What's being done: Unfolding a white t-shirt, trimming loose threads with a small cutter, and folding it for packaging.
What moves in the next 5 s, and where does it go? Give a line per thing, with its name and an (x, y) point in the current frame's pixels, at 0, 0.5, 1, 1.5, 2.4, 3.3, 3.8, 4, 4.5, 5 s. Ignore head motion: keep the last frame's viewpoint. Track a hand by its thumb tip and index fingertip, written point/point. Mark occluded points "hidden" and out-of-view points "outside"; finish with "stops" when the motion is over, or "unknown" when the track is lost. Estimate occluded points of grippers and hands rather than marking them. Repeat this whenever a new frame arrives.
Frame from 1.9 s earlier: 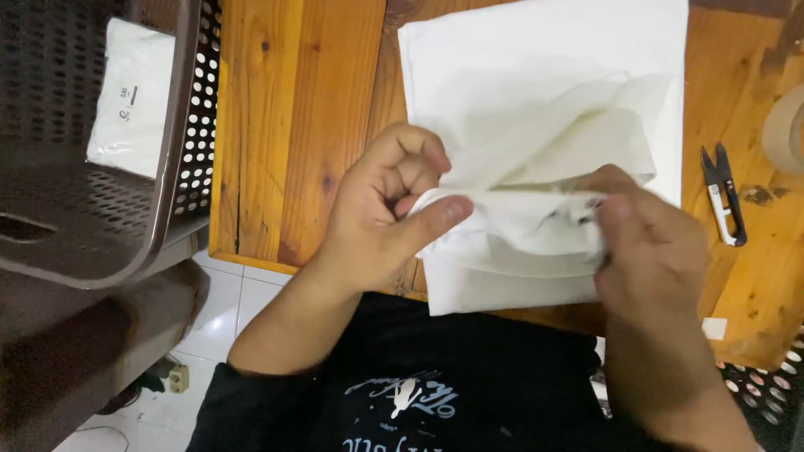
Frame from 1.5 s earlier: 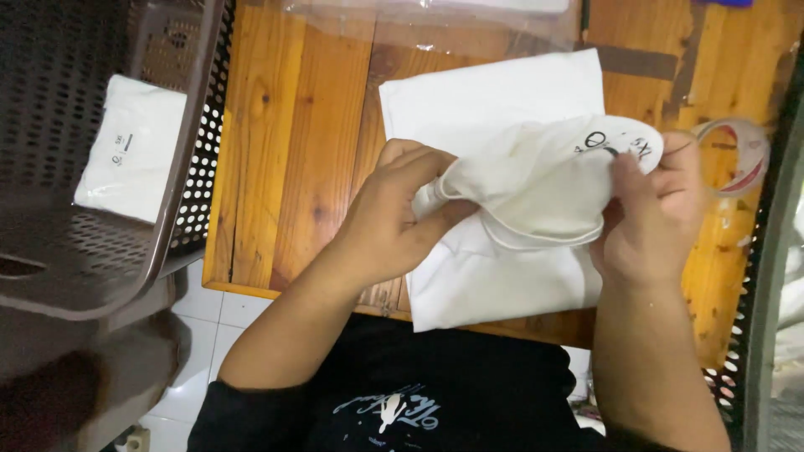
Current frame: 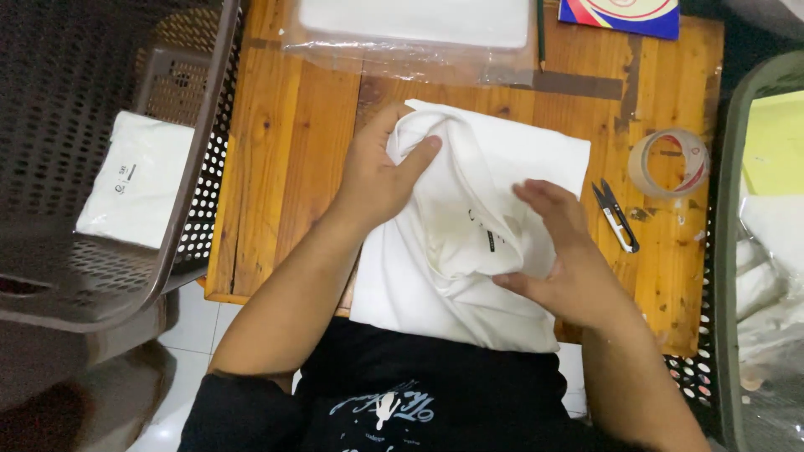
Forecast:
white t-shirt: (465, 229) (477, 230) (472, 242) (469, 230) (480, 217) (472, 213) (481, 212) (478, 214) stops
left hand: (435, 132)/(427, 129) (431, 236)/(432, 171) (393, 244)/(384, 205) (398, 136)/(404, 86) (506, 189)/(484, 191) (465, 186)/(483, 159) (446, 194)/(469, 171) (500, 209)/(491, 168) (508, 197)/(506, 194) (449, 147)/(431, 73)
right hand: (493, 286)/(519, 190) (593, 194)/(583, 191) (521, 218)/(531, 172) (532, 144)/(538, 122) (519, 184)/(501, 190) (533, 175)/(522, 163) (553, 181)/(551, 188) (542, 185)/(536, 187) (532, 185)/(527, 183) (539, 175)/(534, 183)

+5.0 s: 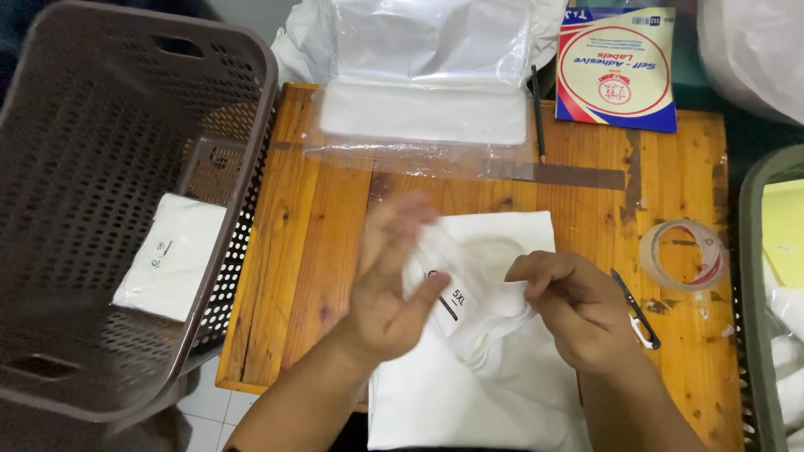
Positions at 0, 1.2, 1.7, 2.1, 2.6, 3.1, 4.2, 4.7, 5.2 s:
left hand: (442, 274)/(417, 227) (436, 312)/(468, 284) (465, 331)/(473, 294) (482, 351)/(465, 292) (451, 312)/(425, 302) (473, 300)/(468, 286) (516, 316)/(508, 315) (495, 338)/(494, 336) (478, 353)/(475, 356)
right hand: (538, 287)/(533, 297) (528, 300)/(510, 287) (503, 321)/(498, 331) (527, 295)/(508, 306) (523, 300)/(510, 306) (537, 264)/(518, 274) (540, 278)/(544, 247) (538, 290)/(520, 276) (535, 324)/(534, 329)

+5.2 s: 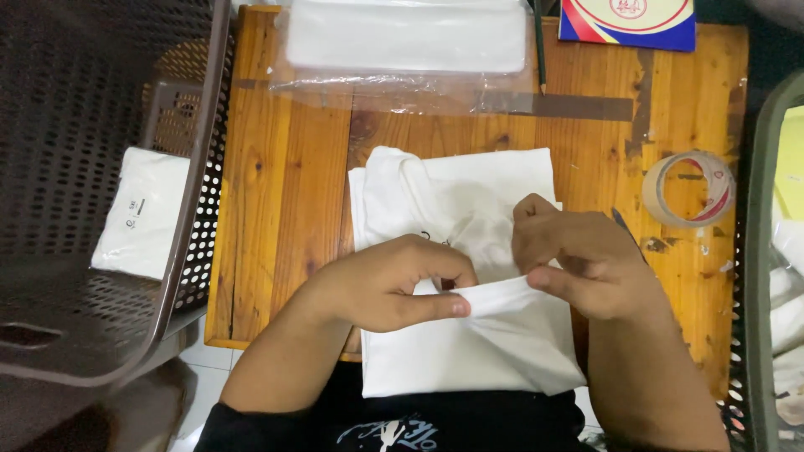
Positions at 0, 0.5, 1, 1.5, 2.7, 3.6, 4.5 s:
white t-shirt: (467, 276) (468, 274) (457, 274) (458, 275) (455, 276) (455, 277) (452, 282)
left hand: (469, 309)/(466, 310) (449, 340)/(425, 321) (461, 299)/(436, 293) (469, 298)/(435, 296) (454, 283)/(437, 289) (448, 271)/(455, 261) (426, 270)/(429, 265)
right hand: (530, 276)/(529, 280) (574, 226)/(572, 249) (481, 293)/(450, 245) (517, 253)/(535, 269) (518, 257)/(518, 280) (465, 284)/(461, 246) (530, 284)/(548, 291)

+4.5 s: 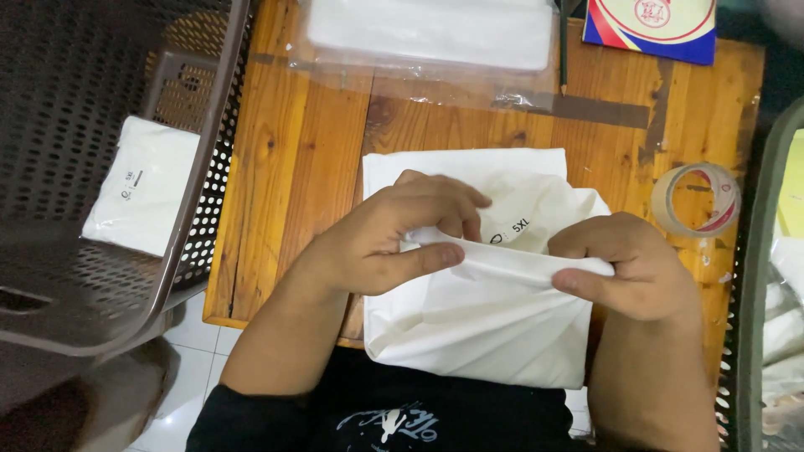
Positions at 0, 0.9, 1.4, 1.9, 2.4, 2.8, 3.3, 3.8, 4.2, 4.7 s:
left hand: (459, 253)/(460, 250) (451, 256)/(460, 245) (446, 267)/(483, 238) (480, 260)/(504, 228) (470, 238)/(469, 211) (459, 237)/(491, 226) (454, 273)/(494, 240) (465, 270)/(475, 265) (470, 283)/(475, 273) (448, 257)/(446, 276)
right hand: (553, 277)/(568, 285) (519, 281)/(502, 270) (516, 309)/(531, 311) (482, 276)/(495, 277) (491, 258)/(480, 255) (485, 244)/(486, 201) (520, 242)/(517, 215) (522, 240)/(524, 220) (514, 252)/(503, 232) (524, 234)/(522, 248)

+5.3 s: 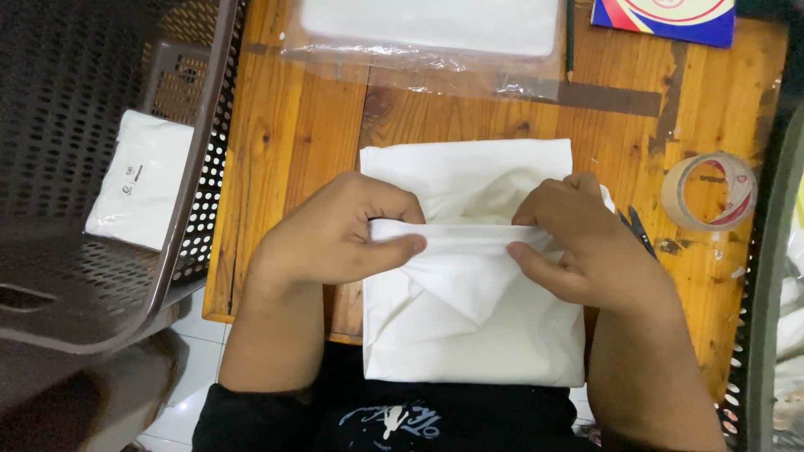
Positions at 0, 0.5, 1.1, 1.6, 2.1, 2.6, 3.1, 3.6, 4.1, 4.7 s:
black and white thread cutter: (638, 234) (638, 234) (638, 234) (638, 238) (638, 241) (638, 242) (650, 78) (657, 43) stops
roll of clear tape: (708, 192) (708, 192) (708, 192) (708, 192) (708, 192) (708, 192) (708, 192) (708, 192) (714, 157) (726, 78)
left hand: (417, 236)/(425, 246) (419, 294)/(401, 296) (434, 213)/(424, 197) (412, 156)/(412, 153) (470, 235)/(476, 173) (479, 237)/(491, 190) (488, 231)/(495, 186) (491, 225)/(499, 183) stops
right hand: (518, 246)/(517, 231) (536, 277)/(542, 285) (510, 207)/(532, 233) (528, 200)/(538, 191) (556, 235)/(567, 188) (622, 256)/(636, 246) (644, 103)/(664, 77) (690, 54)/(731, 31) (682, 191)/(709, 185) (692, 95)/(721, 109)

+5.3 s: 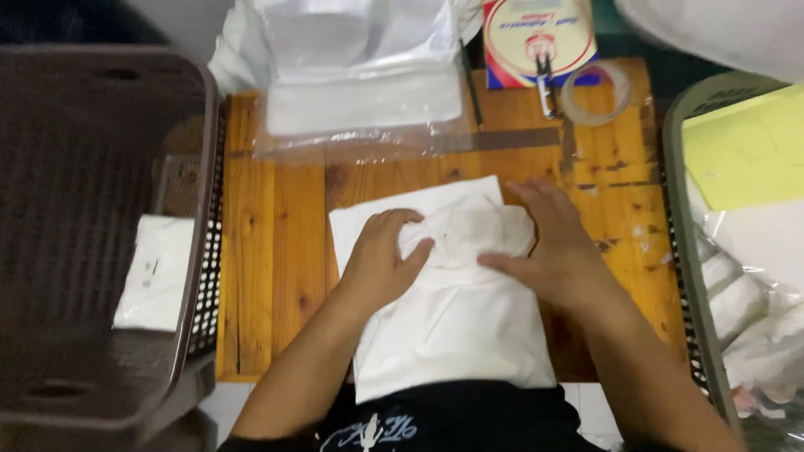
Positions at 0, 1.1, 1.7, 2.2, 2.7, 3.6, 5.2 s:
white t-shirt: (446, 289) (461, 307) (415, 252) (427, 255) stops
left hand: (427, 242)/(421, 220) (359, 229)/(355, 232) (263, 291)/(211, 272) (448, 347)/(441, 277) (460, 340)/(455, 298) (452, 290)/(439, 246) (475, 209)/(472, 198)
right hand: (484, 261)/(507, 188) (573, 331)/(560, 316) (607, 252)/(655, 200) (645, 294)/(673, 258) (675, 256)/(687, 217) (611, 194)/(626, 195) unknown

